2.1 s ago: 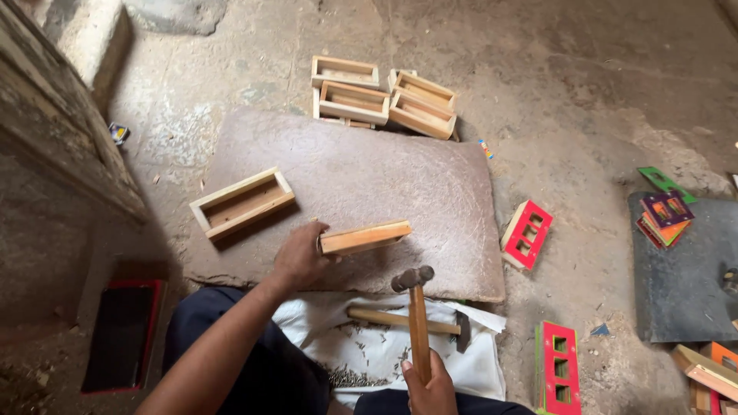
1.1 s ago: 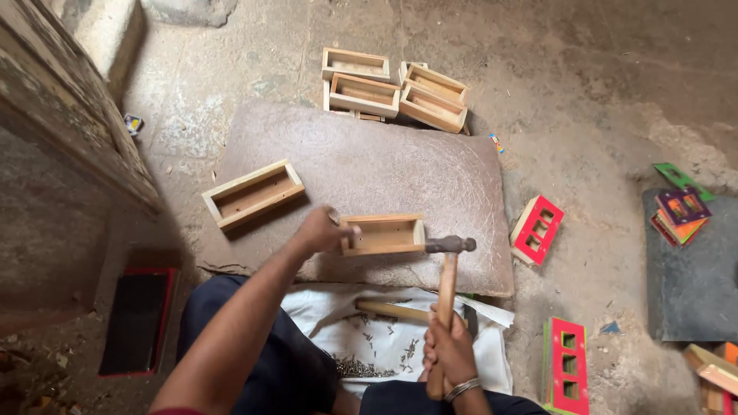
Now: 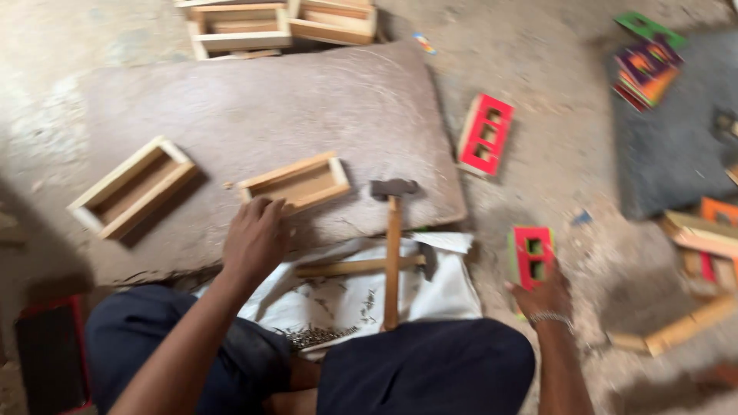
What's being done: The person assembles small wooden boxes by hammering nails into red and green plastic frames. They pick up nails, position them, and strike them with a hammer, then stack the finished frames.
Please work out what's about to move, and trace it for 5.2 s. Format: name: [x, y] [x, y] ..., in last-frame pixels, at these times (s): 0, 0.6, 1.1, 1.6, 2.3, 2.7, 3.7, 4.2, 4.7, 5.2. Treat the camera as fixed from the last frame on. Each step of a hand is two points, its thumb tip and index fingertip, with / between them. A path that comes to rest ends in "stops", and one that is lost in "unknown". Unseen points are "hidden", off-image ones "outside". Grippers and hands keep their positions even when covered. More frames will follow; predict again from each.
open wooden box: [295, 186] [300, 191] [312, 194] [301, 185] [302, 179] [306, 184] [299, 185] stops
red plate with three square holes: [534, 263] [351, 193] [288, 183] [282, 174] [290, 170] [298, 176] stops
left hand: [287, 229]/[283, 205] [251, 198]/[239, 182] [259, 205]/[252, 191] [261, 216]/[233, 149] [270, 205]/[244, 168] [274, 203]/[262, 196] [322, 333]/[321, 332] [305, 173]/[313, 164] [320, 160]/[323, 156] [323, 164]/[326, 161]
right hand: [508, 288]/[559, 258] [378, 231]/[390, 170] [309, 215]/[349, 145] [337, 208]/[315, 136] [329, 205]/[354, 132] [327, 214]/[359, 144] [382, 300]/[420, 265] [382, 292]/[412, 261] [385, 288]/[403, 261] [382, 271]/[388, 259]

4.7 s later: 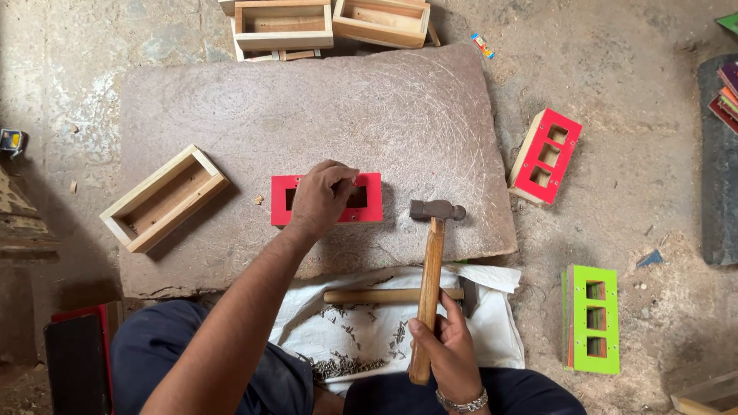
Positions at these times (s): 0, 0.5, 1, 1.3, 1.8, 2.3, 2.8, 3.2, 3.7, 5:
ball-peen hammer with wooden handle: [431, 274] [430, 272] [395, 236] [392, 230] [395, 225] [396, 227] [385, 223] [396, 214] [406, 226] [443, 295]
left hand: [352, 181]/[356, 176] [356, 184]/[359, 181] [353, 182]/[357, 163] [353, 184]/[346, 153] [353, 183]/[339, 150] [349, 184]/[329, 141] [341, 181]/[331, 147] [339, 182]/[330, 149] [340, 183]/[330, 152] [349, 377]/[351, 374]
right hand: [414, 321]/[434, 290] [411, 302]/[417, 286] [387, 282]/[414, 246] [384, 274]/[412, 236] [388, 275]/[415, 236] [388, 273]/[416, 235] [385, 263]/[409, 238] [387, 268]/[415, 245] [388, 269]/[415, 243] [438, 320]/[431, 300]

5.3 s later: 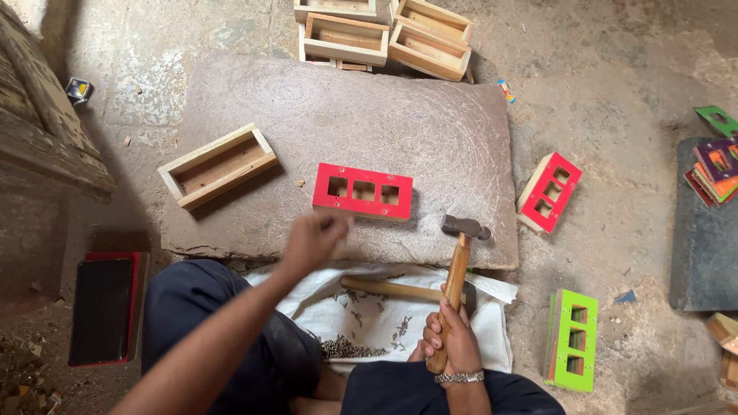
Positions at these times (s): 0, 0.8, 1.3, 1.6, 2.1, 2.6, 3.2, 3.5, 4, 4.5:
ball-peen hammer with wooden handle: [454, 282] [455, 273] [411, 248] [378, 215] [373, 201] [371, 202] [396, 210] [396, 176] [360, 199] [440, 261]
left hand: [346, 224]/[347, 224] [344, 160]/[345, 162] [344, 163]/[348, 163] [341, 165]/[344, 145] [339, 164]/[326, 131] [339, 162]/[324, 129] [328, 160]/[319, 132] [328, 157]/[321, 133] [325, 158]/[318, 134] [353, 187]/[350, 142]
right hand: [447, 301]/[442, 287] [443, 293]/[439, 280] [398, 288]/[422, 263] [374, 257]/[396, 224] [366, 243]/[383, 206] [368, 250]/[384, 212] [370, 239]/[387, 210] [375, 234]/[396, 207] [357, 236]/[375, 202] [422, 298]/[449, 265]

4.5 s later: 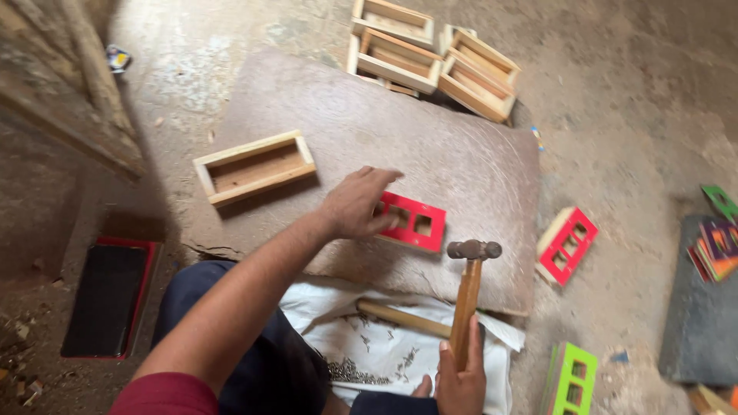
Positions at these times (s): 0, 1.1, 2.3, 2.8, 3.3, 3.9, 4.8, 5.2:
ball-peen hammer with wooden handle: [466, 305] [481, 315] [471, 323] [470, 332] [472, 328] [470, 311] [470, 275] [461, 261]
left hand: [393, 217]/[399, 172] [432, 254]/[432, 208] [413, 269]/[440, 205] [360, 399]/[369, 390] [396, 260]/[409, 256] [429, 205]/[435, 206] [429, 209]/[438, 186] [431, 210]/[429, 172]
right hand: [443, 341]/[475, 311] [456, 343]/[486, 322] [459, 348]/[479, 325] [454, 351]/[477, 327] [457, 351]/[479, 325] [448, 344]/[479, 318] [449, 320]/[477, 291] [442, 300]/[469, 269]

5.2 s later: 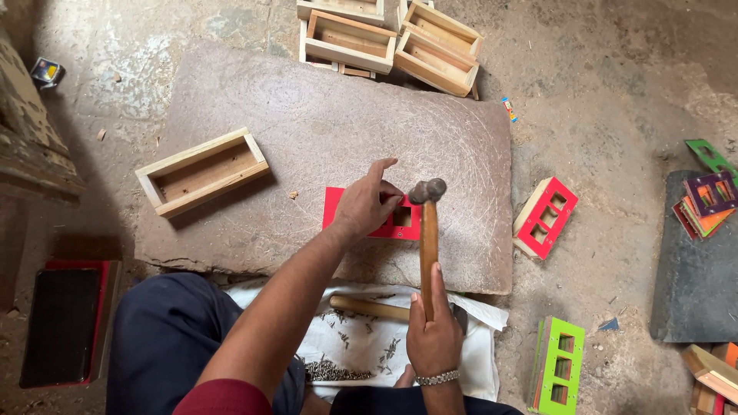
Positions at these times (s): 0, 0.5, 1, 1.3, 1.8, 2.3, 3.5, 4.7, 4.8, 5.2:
ball-peen hammer with wooden handle: [429, 251] [425, 251] [606, 383] [449, 251] [429, 244] [453, 318] [452, 311] [385, 268] [382, 255] [375, 243]
left hand: [397, 200]/[391, 161] [395, 203]/[389, 159] [384, 196]/[382, 153] [380, 195]/[381, 155] [381, 192]/[379, 158] [352, 378]/[351, 369] [347, 198]/[353, 194] [348, 197]/[351, 188] [347, 197]/[346, 180] [344, 196]/[334, 175]
right hand: [412, 293]/[438, 259] [410, 294]/[436, 261] [525, 335]/[529, 331] [424, 290]/[450, 275] [410, 290]/[435, 275] [443, 339]/[431, 325] [445, 333]/[432, 317] [373, 308]/[402, 273] [375, 303]/[401, 264] [367, 288]/[387, 251]

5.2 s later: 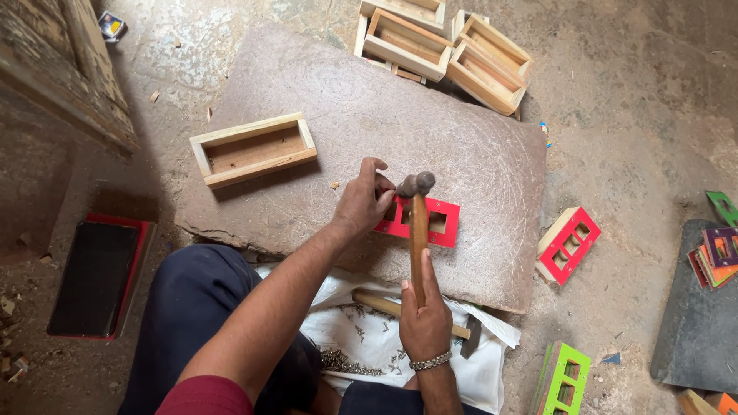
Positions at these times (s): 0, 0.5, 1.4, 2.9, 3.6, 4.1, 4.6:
ball-peen hammer with wooden handle: [419, 242] [428, 249] [468, 301] [452, 303] [471, 275] [425, 288] [437, 286]
open wooden box: [411, 220] [411, 220] [408, 225] [413, 189] [584, 279] stops
red plate with three square holes: [411, 217] [411, 217] [409, 222] [410, 179] [588, 275] stops
open wooden box: [487, 78] [487, 78] [487, 78] [487, 78] [487, 78] [495, 64] [498, 88]
left hand: [388, 191]/[383, 169] [383, 193]/[377, 159] [399, 210]/[401, 181] [428, 213]/[423, 199] [623, 281]/[608, 251] [470, 76]/[488, 57] [474, 99]/[478, 94]
right hand: [405, 284]/[429, 251] [412, 288]/[442, 255] [436, 337]/[441, 340] [435, 319]/[435, 311] [437, 313]/[434, 299] [412, 300]/[417, 294] [422, 292]/[425, 286]

